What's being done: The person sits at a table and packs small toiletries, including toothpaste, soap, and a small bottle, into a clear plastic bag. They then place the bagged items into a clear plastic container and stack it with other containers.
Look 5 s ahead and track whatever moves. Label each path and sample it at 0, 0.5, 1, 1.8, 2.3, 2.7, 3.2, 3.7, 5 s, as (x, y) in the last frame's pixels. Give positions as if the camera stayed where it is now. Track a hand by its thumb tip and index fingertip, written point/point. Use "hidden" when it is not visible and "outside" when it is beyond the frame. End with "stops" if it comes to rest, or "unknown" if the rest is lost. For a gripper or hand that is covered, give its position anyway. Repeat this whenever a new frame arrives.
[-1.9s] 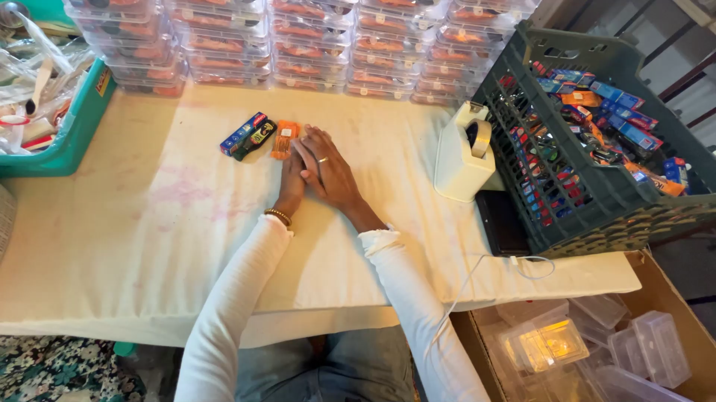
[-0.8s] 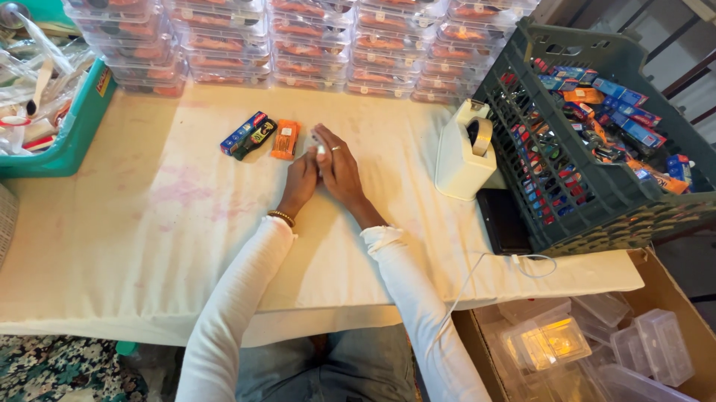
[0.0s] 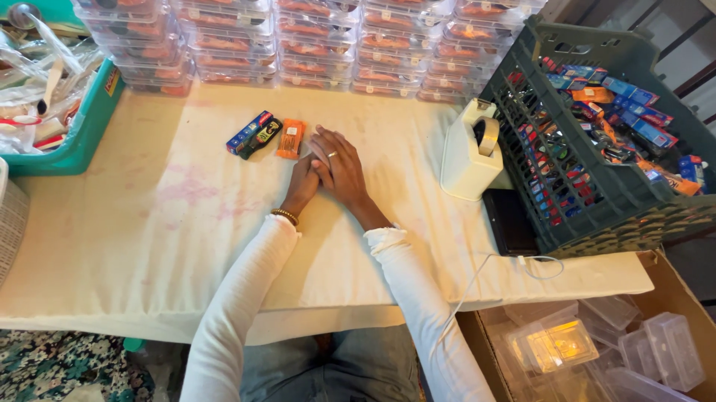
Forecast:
brown folded cloth: hidden hidden hidden (328, 140) (329, 139) (331, 139) (324, 143) hidden (340, 148)
left hand: (319, 158)/(328, 160) (310, 152)/(319, 168) (318, 156)/(324, 163) (328, 168)/(330, 145) (319, 155)/(319, 154) (330, 163)/(336, 150) (326, 154)/(331, 156) (323, 153)/(326, 171) (341, 174)/(328, 157)
right hand: (312, 158)/(312, 137) (314, 158)/(309, 135) (310, 164)/(309, 133) (337, 143)/(327, 135) (299, 166)/(305, 137) (345, 138)/(328, 134) (334, 142)/(322, 136) (320, 151)/(317, 141) (347, 132)/(343, 150)

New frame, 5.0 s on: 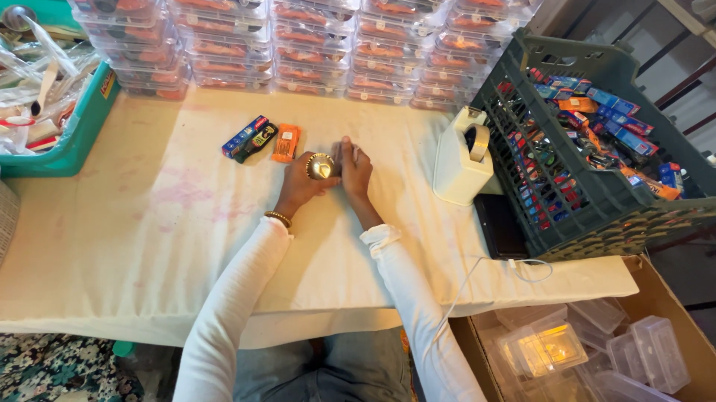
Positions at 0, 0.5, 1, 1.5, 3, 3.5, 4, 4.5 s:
small shiny brass cup: (320, 166) (327, 165) (334, 164) hidden (337, 155) (328, 164) stops
brown folded cloth: (338, 155) (339, 150) (340, 144) hidden (339, 138) (331, 140) stops
left hand: (339, 180)/(326, 164) (287, 145)/(307, 144) (331, 171)/(335, 149) (316, 157)/(329, 163) (326, 169)/(334, 145) (322, 176)/(332, 153) (322, 178)/(324, 163) (325, 177)/(327, 152)
right hand: (345, 139)/(341, 157) (300, 167)/(298, 141) (348, 139)/(344, 138) (315, 153)/(318, 146) (352, 137)/(338, 135) (335, 141)/(329, 135) (330, 145)/(324, 136) (337, 141)/(325, 140)

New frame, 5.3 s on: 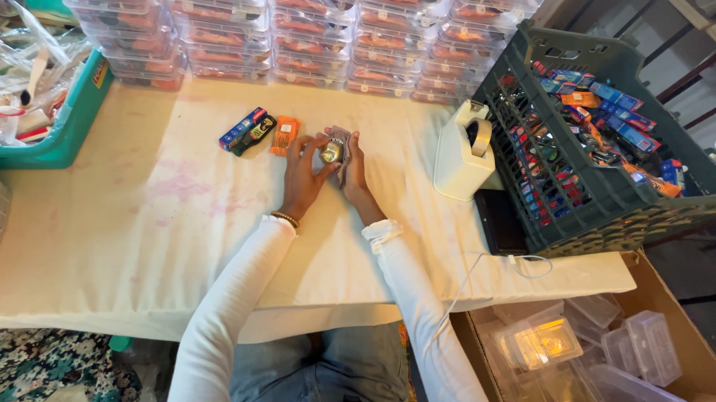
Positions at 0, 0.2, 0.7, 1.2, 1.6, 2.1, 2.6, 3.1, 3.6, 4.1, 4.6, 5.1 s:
small shiny brass cup: (331, 151) (330, 149) (332, 151) (325, 156) (315, 142) (266, 128) stops
brown folded cloth: (342, 146) (341, 149) (337, 148) (328, 142) (323, 137) (351, 145) (381, 153) stops
clear plastic bag: hidden hidden hidden hidden hidden hidden hidden hidden hidden outside outside (222, 63)
left hand: (335, 165)/(324, 142) (333, 160)/(323, 138) (331, 161)/(326, 138) (327, 166)/(325, 142) (304, 155)/(317, 122) (262, 141)/(250, 118) (33, 62)/(19, 47) outside outside outside outside (241, 90)/(252, 70)
right hand: (360, 132)/(331, 128) (358, 131)/(327, 129) (350, 132)/(325, 131) (336, 136)/(323, 131) (326, 138)/(317, 131) (331, 134)/(363, 108) (332, 139)/(342, 116) (330, 142)/(335, 123) (328, 143)/(333, 125) (330, 145)/(338, 127) (329, 145)/(337, 128) (332, 137)/(345, 120)

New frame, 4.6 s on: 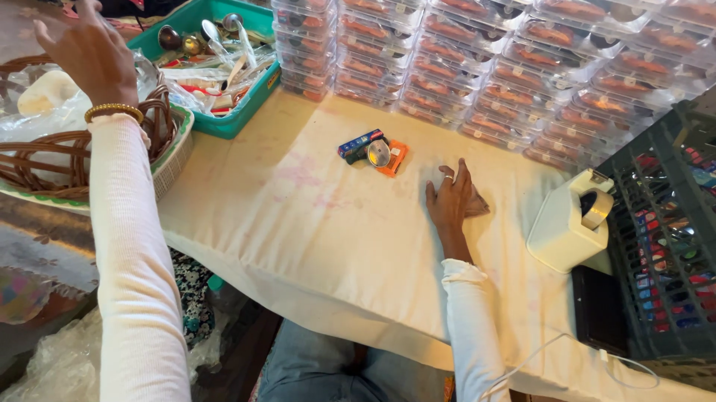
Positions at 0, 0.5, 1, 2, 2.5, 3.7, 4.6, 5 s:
clear plastic bag: (106, 39) (366, 91) (393, 172) (423, 171) (420, 168) (423, 158) (421, 162) (418, 160)
left hand: (90, 27)/(101, 19) (374, 115)/(388, 101) (388, 146)/(391, 147) (405, 162)/(403, 163) (397, 154)/(399, 156) (390, 157)/(382, 150) (388, 156)/(387, 156) (381, 151)/(383, 150)
right hand: (429, 182)/(442, 168) (435, 175)/(452, 163) (456, 171)/(433, 161) (455, 178)/(468, 170) (443, 182)/(449, 171) (445, 179)/(448, 175) (454, 178)/(460, 177) (449, 181)/(455, 179)

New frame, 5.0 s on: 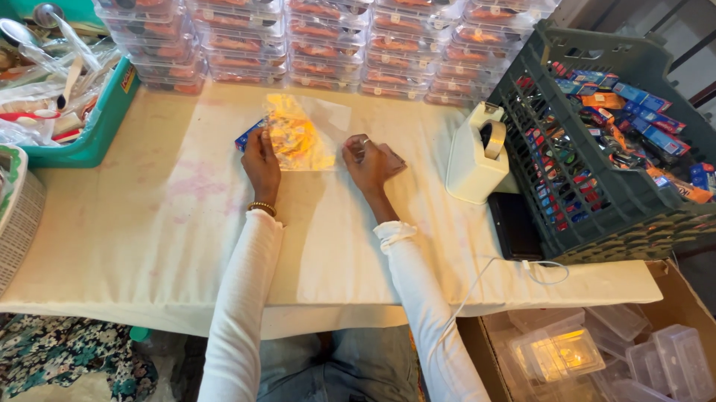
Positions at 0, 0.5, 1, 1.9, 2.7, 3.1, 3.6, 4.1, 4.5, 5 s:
blue and red toothpaste box: (249, 134) (249, 134) (249, 134) (249, 134) (249, 134) (249, 134) (249, 134) (278, 108) (305, 122) (311, 134)
small black bottle with green label: (260, 142) (260, 142) (260, 142) (260, 142) (260, 142) (260, 142) (260, 142) (293, 130) (322, 120) (352, 135)
orange soap packet: (299, 137) (299, 137) (299, 137) (299, 137) (299, 137) (299, 137) (299, 137) (318, 128) (348, 126) (362, 133)
small shiny brass cup: (280, 135) (280, 135) (280, 135) hidden hidden hidden (283, 136) (304, 119) hidden hidden
clear plastic bag: (308, 133) (296, 130) (305, 133) (305, 141) (308, 158) (296, 152) (201, 149) (209, 145) (233, 133) (233, 138)
left hand: (266, 133)/(268, 131) (252, 133)/(257, 125) (254, 139)/(251, 120) (281, 133)/(284, 116) (285, 152)/(308, 143) (283, 144)/(302, 119) (161, 156)/(184, 129) (164, 150)/(188, 125) (206, 125)/(224, 112) (207, 130)/(222, 125)
right hand: (345, 146)/(351, 142) (346, 143)/(344, 139) (345, 145)/(336, 143) (314, 163)/(304, 142) (298, 181)/(300, 138) (298, 182)/(294, 154) (285, 171)/(281, 142) (275, 143)/(275, 130) (319, 153)/(320, 146) (334, 149)/(325, 136)

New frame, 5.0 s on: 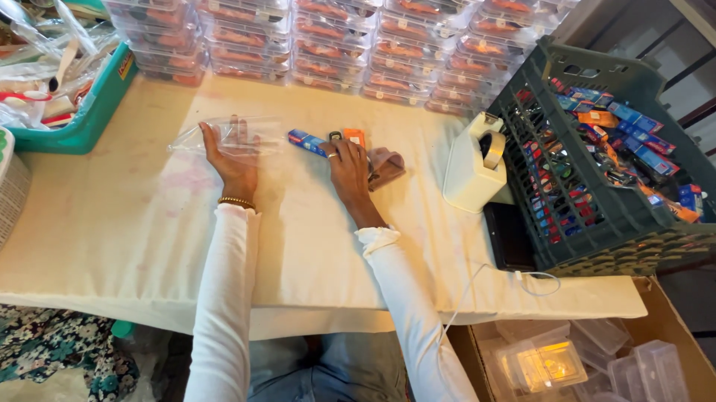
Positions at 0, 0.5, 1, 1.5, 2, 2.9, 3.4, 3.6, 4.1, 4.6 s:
blue and red toothpaste box: (309, 143) (313, 145) (307, 151) (310, 149) (313, 138) (327, 133) (321, 142) (323, 141) (320, 145) (304, 140)
clear plastic bag: (227, 137) (228, 140) (241, 140) (257, 134) (283, 138) (307, 153) (311, 157) (317, 162) (318, 169) (305, 164)
left hand: (200, 128)/(216, 123) (199, 131)/(221, 125) (221, 127)/(245, 114) (240, 126)/(261, 115) (277, 138)/(285, 117) (251, 125)/(279, 110) (286, 152)/(282, 126) (292, 160)/(287, 129) (296, 169)/(293, 132) (283, 144)/(278, 128)
right hand: (331, 156)/(323, 142) (339, 148)/(341, 139) (330, 154)/(334, 146) (319, 161)/(331, 148) (327, 155)/(347, 136) (339, 151)/(353, 138) (340, 156)/(351, 136) (341, 154)/(356, 137) (335, 157)/(356, 146) (328, 161)/(351, 139)

